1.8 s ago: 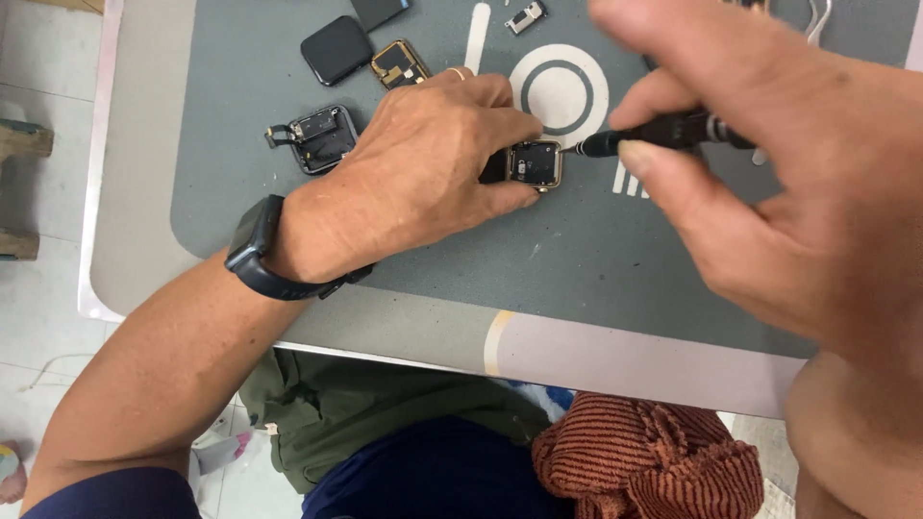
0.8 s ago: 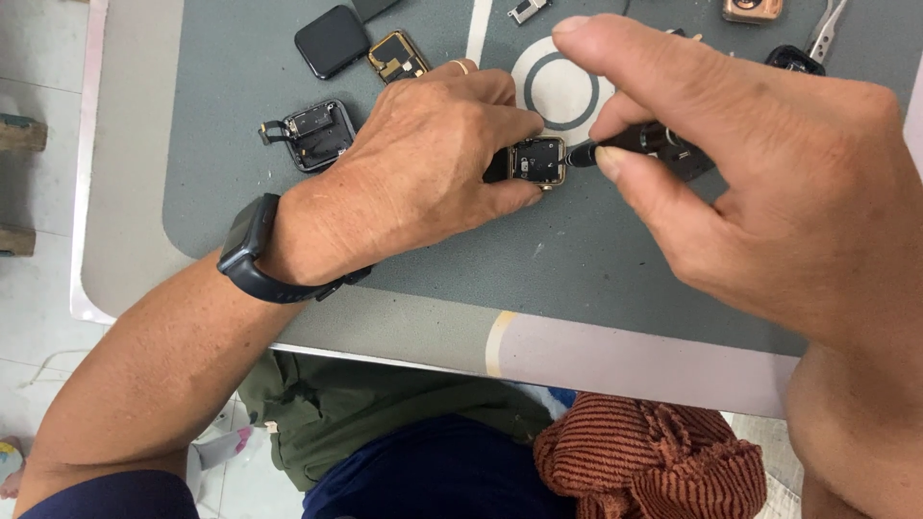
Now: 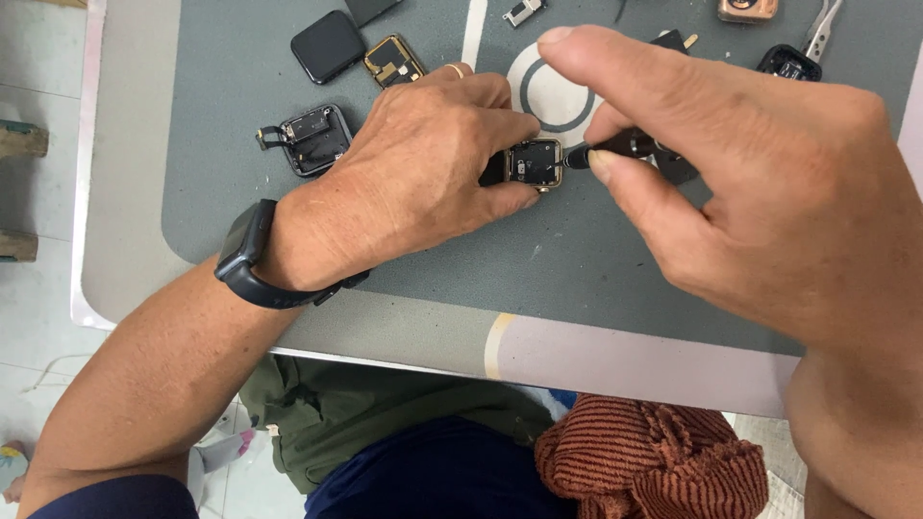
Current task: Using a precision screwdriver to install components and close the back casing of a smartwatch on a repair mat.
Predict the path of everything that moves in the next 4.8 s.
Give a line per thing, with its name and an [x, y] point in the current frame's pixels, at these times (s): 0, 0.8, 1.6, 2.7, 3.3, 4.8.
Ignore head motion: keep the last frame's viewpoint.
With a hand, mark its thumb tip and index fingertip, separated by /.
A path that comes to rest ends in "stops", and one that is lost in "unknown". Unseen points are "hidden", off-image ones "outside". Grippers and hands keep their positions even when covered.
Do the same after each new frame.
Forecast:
black precision screwdriver: [620, 146] [660, 97] [658, 96] [665, 103] [655, 97] [661, 92]
left hand: [527, 190]/[516, 148] [526, 192]/[518, 148] [528, 196]/[519, 149] [529, 194]/[520, 150] [529, 195]/[514, 154] [533, 199]/[538, 131]
right hand: [624, 129]/[567, 58] [644, 46]/[694, 32] [646, 45]/[683, 13] [648, 56]/[683, 25] [647, 52]/[682, 33] [654, 49]/[684, 18]

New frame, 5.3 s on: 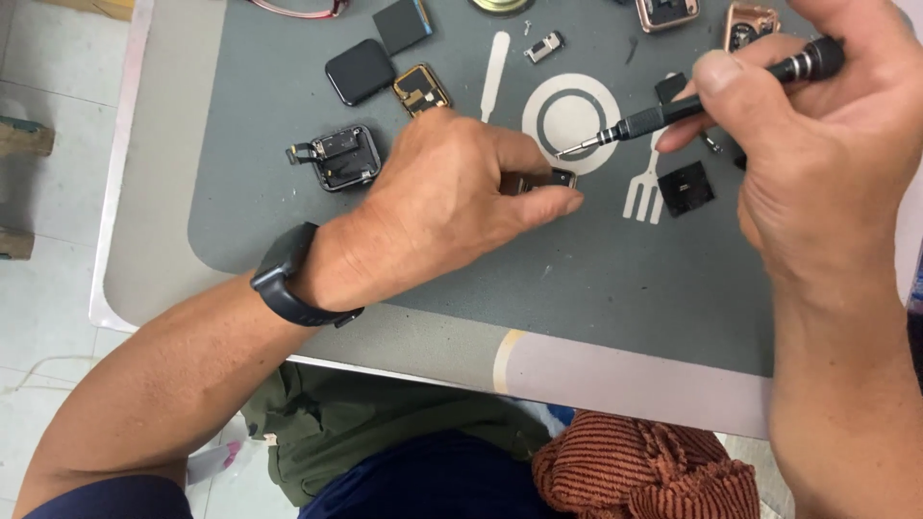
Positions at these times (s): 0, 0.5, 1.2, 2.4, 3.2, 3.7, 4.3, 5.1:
black precision screwdriver: [689, 105] [707, 100] [698, 136] [666, 176] [714, 153] [722, 152] [709, 151] [659, 162]
left hand: [574, 198]/[543, 201] [575, 155]/[584, 167] [553, 152]/[563, 155] [543, 151]/[550, 151] [552, 145]/[557, 155] [554, 144]/[560, 157] [555, 142]/[560, 151] [525, 215]/[540, 154]
right hand: [707, 57]/outside [733, 58]/outside [727, 91]/outside [660, 148]/[698, 106] [676, 124]/[808, 25] [689, 119]/[819, 26] [679, 123]/[787, 44] [644, 146]/[677, 60]

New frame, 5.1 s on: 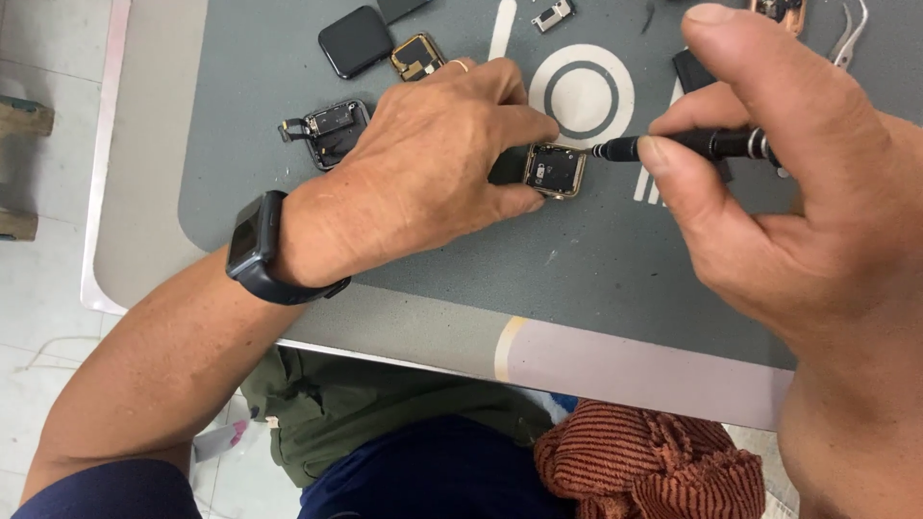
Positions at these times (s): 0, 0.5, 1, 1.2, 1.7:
black precision screwdriver: [681, 144] [646, 138] [640, 137] [652, 135] [648, 134]
left hand: [533, 201]/[551, 136] [535, 202]/[543, 149] [531, 201]/[543, 149] [534, 198]/[539, 154] [536, 194]/[534, 160]
right hand: [664, 126]/[707, 29] [619, 110]/[631, 22] [614, 107]/[623, 21] [633, 109]/[634, 22] [628, 106]/[628, 26]

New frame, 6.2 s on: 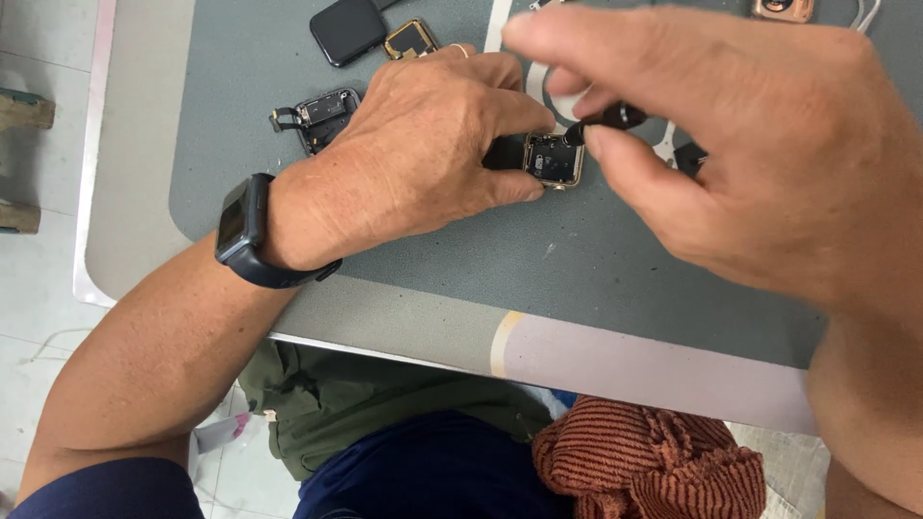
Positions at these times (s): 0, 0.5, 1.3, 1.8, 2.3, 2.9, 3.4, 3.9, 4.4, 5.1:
black precision screwdriver: hidden hidden [626, 100] [611, 119] [604, 124] [603, 115] [627, 102] [633, 117] [608, 118] [601, 119]
left hand: [533, 185]/[536, 144] [534, 191]/[539, 143] [532, 183]/[550, 130] [532, 184]/[546, 142] [534, 188]/[552, 131] [532, 189]/[539, 135] [533, 189]/[542, 130] [532, 188]/[539, 140] [533, 189]/[537, 136] [534, 187]/[538, 133]

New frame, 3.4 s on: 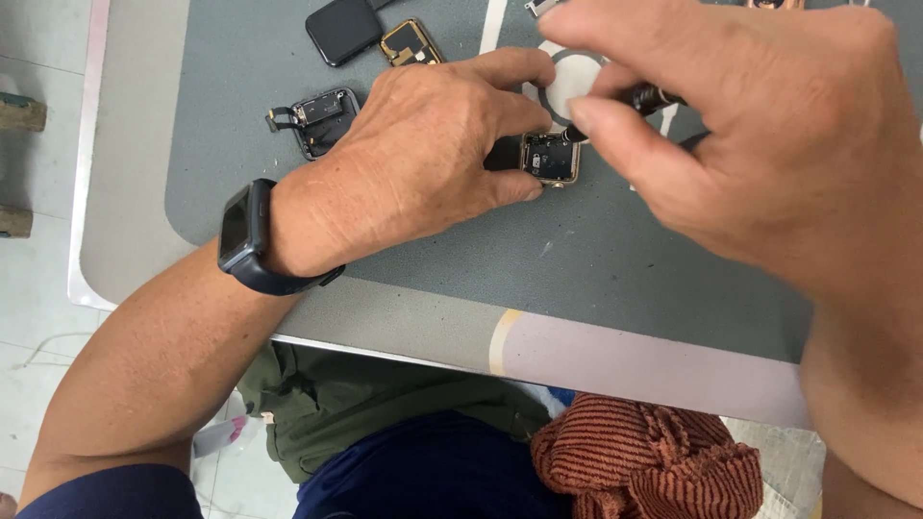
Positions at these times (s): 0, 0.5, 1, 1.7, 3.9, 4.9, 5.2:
black precision screwdriver: [626, 104] [632, 119] [607, 120] [601, 121] hidden [594, 112] [598, 107]
left hand: [531, 190]/[540, 131] [531, 190]/[538, 142] [532, 190]/[535, 138] [533, 189]/[536, 134] [528, 184]/[563, 118] [529, 185]/[558, 119] [527, 183]/[536, 133]
right hand: [616, 73]/[554, 39] [598, 99]/[597, 118] [607, 84]/[567, 65] [622, 106]/[523, 51] unknown

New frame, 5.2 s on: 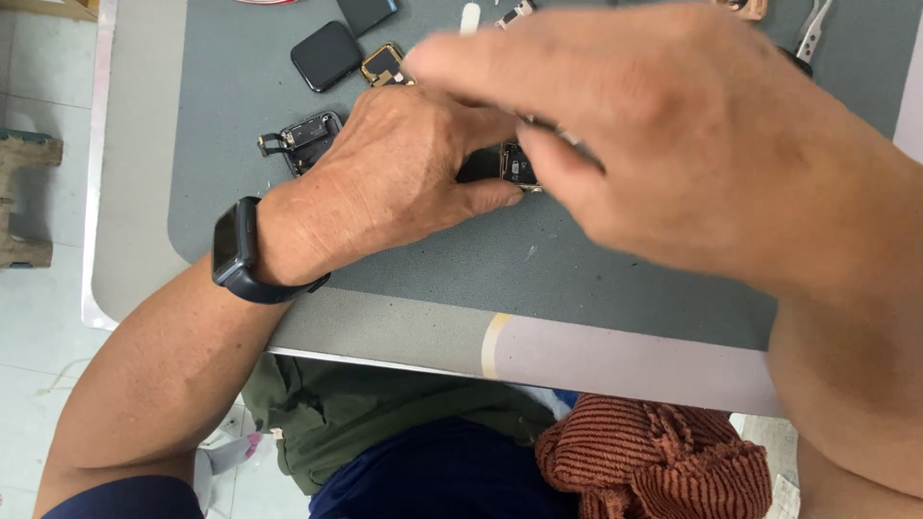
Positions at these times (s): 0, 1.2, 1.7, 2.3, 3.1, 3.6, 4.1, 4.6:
black precision screwdriver: [567, 118] [581, 98] [569, 120] [583, 110] [605, 96] [625, 93] [698, 119] [710, 129]
open gold smartwatch case: [521, 167] [532, 165] [535, 165] [543, 161] [554, 155] [554, 160] [555, 168] [555, 174]
left hand: [512, 192]/[519, 143] [513, 198]/[528, 135] [519, 196]/[526, 137] [511, 189]/[522, 141] [547, 190]/[535, 128] [545, 192]/[534, 134] [535, 193]/[549, 128] [521, 194]/[561, 133]
right hand: [546, 100]/[452, 77] [571, 103]/[498, 80] [563, 109]/[506, 97] [584, 118]/[517, 127] [573, 80]/[497, 71] [589, 76]/[519, 43] [675, 121]/[656, 2] [681, 121]/[681, 17]

